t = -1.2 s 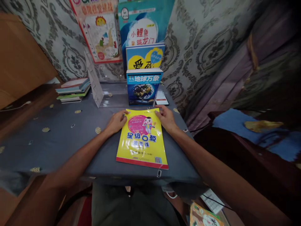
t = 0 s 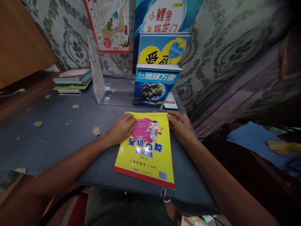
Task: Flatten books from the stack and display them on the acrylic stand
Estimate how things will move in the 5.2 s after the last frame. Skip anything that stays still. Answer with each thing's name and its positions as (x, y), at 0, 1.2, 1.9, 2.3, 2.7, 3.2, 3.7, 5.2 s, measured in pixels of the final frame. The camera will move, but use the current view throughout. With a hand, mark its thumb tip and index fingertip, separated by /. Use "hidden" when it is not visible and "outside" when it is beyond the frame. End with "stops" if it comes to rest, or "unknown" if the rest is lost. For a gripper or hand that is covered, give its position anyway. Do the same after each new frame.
yellow math workbook: (146, 147) (147, 141) (141, 137) (138, 137) (139, 138) (137, 141) (137, 142) (126, 142)
left hand: (135, 124)/(137, 123) (129, 117)/(129, 108) (126, 111)/(126, 104) (124, 110)/(125, 106) (129, 116)/(127, 109) (127, 119)/(124, 114) (151, 126)/(153, 122) (147, 130)/(149, 129)
right hand: (164, 114)/(164, 114) (157, 118)/(157, 118) (154, 119)/(152, 117) (153, 121)/(151, 117) (155, 120)/(155, 118) (162, 118)/(161, 113) (166, 117)/(161, 111) (155, 128)/(150, 122)

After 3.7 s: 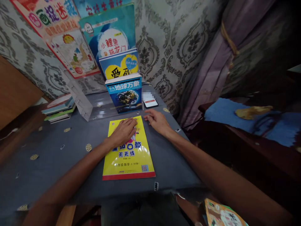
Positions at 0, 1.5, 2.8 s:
yellow math workbook: (127, 147) (119, 150) (118, 150)
left hand: (136, 129)/(138, 125) (133, 133)/(136, 132) (137, 134)/(137, 132)
right hand: (147, 117)/(142, 113) (140, 129)/(135, 125) (144, 129)/(138, 126)

